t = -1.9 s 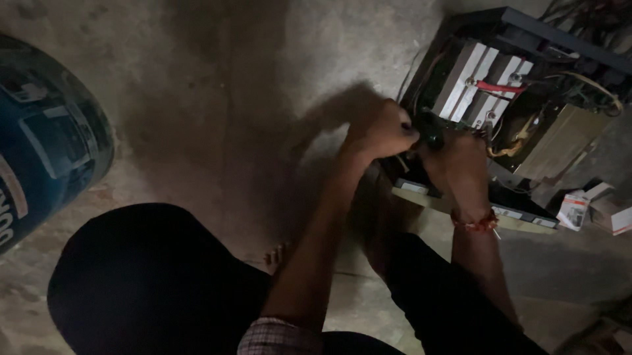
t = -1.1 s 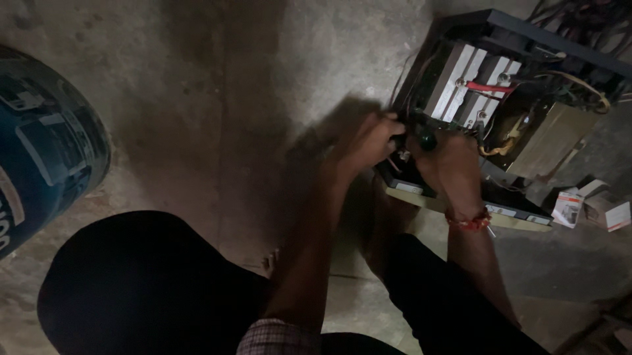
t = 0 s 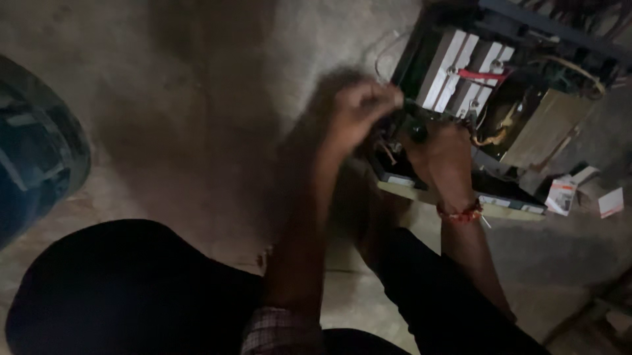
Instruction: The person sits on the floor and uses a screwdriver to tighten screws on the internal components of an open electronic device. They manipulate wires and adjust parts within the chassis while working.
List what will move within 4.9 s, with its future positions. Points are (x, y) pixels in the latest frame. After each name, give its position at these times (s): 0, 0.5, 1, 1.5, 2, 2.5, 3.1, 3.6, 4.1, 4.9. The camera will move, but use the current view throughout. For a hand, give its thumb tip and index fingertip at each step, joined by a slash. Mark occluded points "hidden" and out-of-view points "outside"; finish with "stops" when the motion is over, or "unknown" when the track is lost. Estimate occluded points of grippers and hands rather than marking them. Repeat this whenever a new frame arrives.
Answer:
green-handled screwdriver with yellow shaft: (418, 131) (433, 138) (498, 142) (516, 185) (440, 182) (413, 179) (401, 177) (402, 176) (400, 186) (371, 189)
thin red and black wire pair: (383, 59) (362, 50) (376, 69) stops
left hand: (394, 108)/(393, 105) (362, 96)/(350, 88) (381, 148)/(380, 143) (384, 147)/(380, 138) (385, 138)/(377, 137) (383, 139)/(381, 134) (384, 137)/(384, 133) (387, 137)/(386, 132) (390, 167)/(404, 157) (391, 145)/(391, 149)
right hand: (401, 136)/(417, 134) (408, 133)/(424, 135) (475, 143)/(482, 118) (504, 185)/(515, 166) (439, 205)/(462, 183) (409, 196)/(431, 178) (394, 191)/(413, 171) (397, 192)/(413, 168) (401, 202)/(397, 186) (393, 221)/(389, 211)

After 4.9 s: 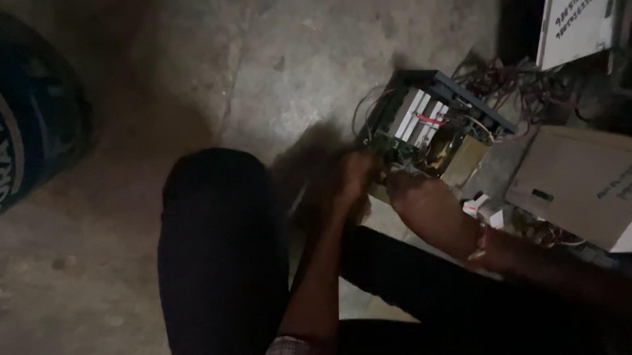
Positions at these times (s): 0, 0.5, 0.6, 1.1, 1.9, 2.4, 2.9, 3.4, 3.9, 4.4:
green-handled screwdriver with yellow shaft: (387, 177) (396, 169) (398, 166) (396, 170) (395, 167) (394, 166) (391, 167) (394, 169) (395, 166) (398, 165)
left hand: (373, 166)/(371, 170) (380, 153)/(379, 159) (383, 155)/(381, 160) (375, 159)/(381, 161) (377, 177)/(386, 172) (380, 175)/(386, 178) (377, 168)/(383, 167) (369, 180)/(381, 175) (376, 176)/(385, 172) (375, 172)/(382, 168)
right hand: (404, 201)/(401, 194) (423, 190)/(411, 174) (422, 189)/(409, 171) (410, 201)/(404, 181) (412, 207)/(396, 181) (408, 205)/(396, 180) (411, 206)/(399, 183) (413, 210)/(396, 182) (408, 201)/(395, 178) (410, 202)/(402, 176)

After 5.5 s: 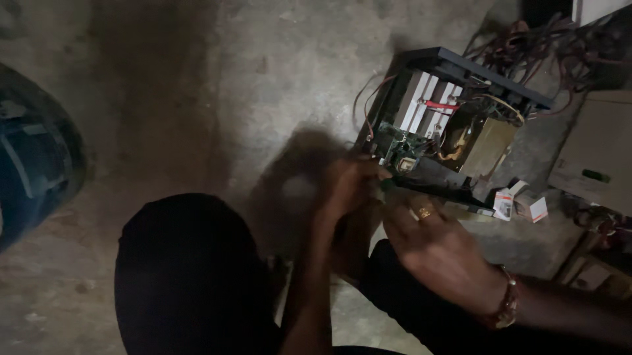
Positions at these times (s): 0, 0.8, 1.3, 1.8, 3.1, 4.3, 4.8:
green-handled screwdriver with yellow shaft: (385, 184) (411, 193) (415, 191) (437, 192) (422, 190) (398, 187) (393, 188)
left hand: (376, 182)/(383, 174) (363, 167)/(363, 166) (351, 153)/(360, 158) (361, 153)/(359, 158) (359, 171)/(360, 167) (356, 147)/(355, 142) (357, 149)/(358, 144)
right hand: (406, 236)/(388, 202) (416, 246)/(398, 214) (416, 235)/(411, 200) (420, 221)/(434, 192) (416, 230)/(422, 198) (408, 216)/(418, 200) (405, 223)/(405, 210)

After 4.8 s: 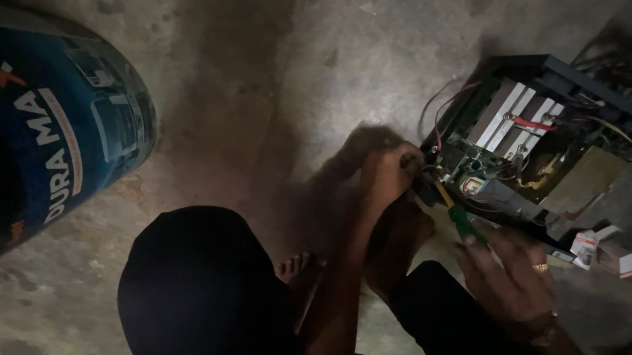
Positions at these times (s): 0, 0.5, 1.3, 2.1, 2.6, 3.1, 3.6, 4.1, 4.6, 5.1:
green-handled screwdriver with yellow shaft: (456, 213) (457, 210) (458, 207) (461, 204) (483, 212) (613, 245) outside outside outside outside
left hand: (419, 159)/(422, 153) (426, 165)/(425, 158) (418, 164)/(419, 162) (423, 166)/(423, 169) (421, 160)/(420, 162) (443, 186)/(439, 173) (460, 190)/(443, 177) (448, 195)/(445, 181) (490, 190)/(484, 189) (467, 195)/(463, 197)
right hand: (462, 255)/(466, 242) (461, 249)/(468, 234) (455, 240)/(465, 221) (461, 237)/(476, 219) (495, 251)/(516, 230) outside outside outside outside outside

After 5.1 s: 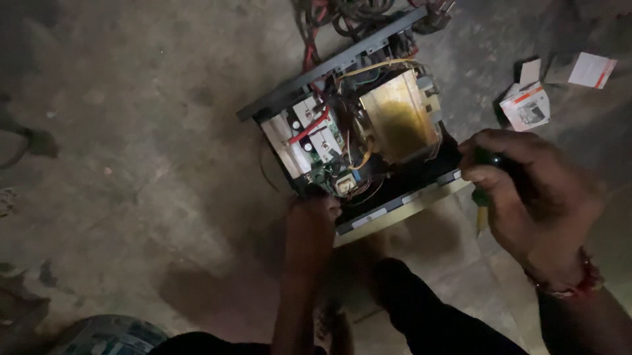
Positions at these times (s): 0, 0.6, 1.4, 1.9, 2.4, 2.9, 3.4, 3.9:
green-handled screwdriver with yellow shaft: (483, 192) (505, 203) (429, 153) (434, 153) (436, 132) (425, 121) (414, 129) (398, 135)
left hand: (333, 208)/(338, 208) (336, 205)/(336, 211) (285, 179)/(270, 176) (299, 170)/(279, 164) (302, 165)/(281, 156) (306, 165)/(287, 167) (309, 164)/(288, 162) (306, 162)/(290, 159)
right hand: (472, 159)/(480, 139) (517, 180)/(512, 162) (447, 154)/(442, 145) (489, 148)/(480, 127) (473, 144)/(504, 109) (452, 142)/(479, 112) (440, 148)/(464, 121) (412, 150)/(431, 123)

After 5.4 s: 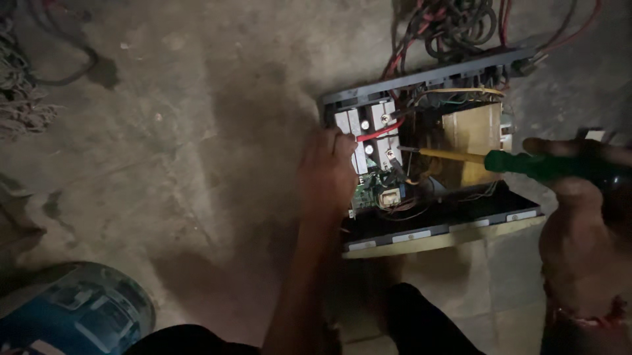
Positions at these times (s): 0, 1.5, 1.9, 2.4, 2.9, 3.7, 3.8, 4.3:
green-handled screwdriver with yellow shaft: (513, 163) (497, 175) (506, 274) (494, 265) (504, 274) (518, 274) (519, 272) (531, 271)
left hand: (345, 146)/(349, 143) (362, 141)/(351, 136) (362, 117)/(335, 91) (365, 101)/(359, 74) (362, 92)/(357, 85) (399, 93)/(384, 83) (401, 91)/(383, 83) (400, 96)/(384, 89)
right hand: (569, 171)/(579, 159) (467, 188)/(481, 170) (435, 253)/(432, 219) (434, 248)/(426, 212) (429, 245)/(425, 221) (446, 240)/(442, 220) (448, 241)/(443, 227) (450, 241)/(444, 225)

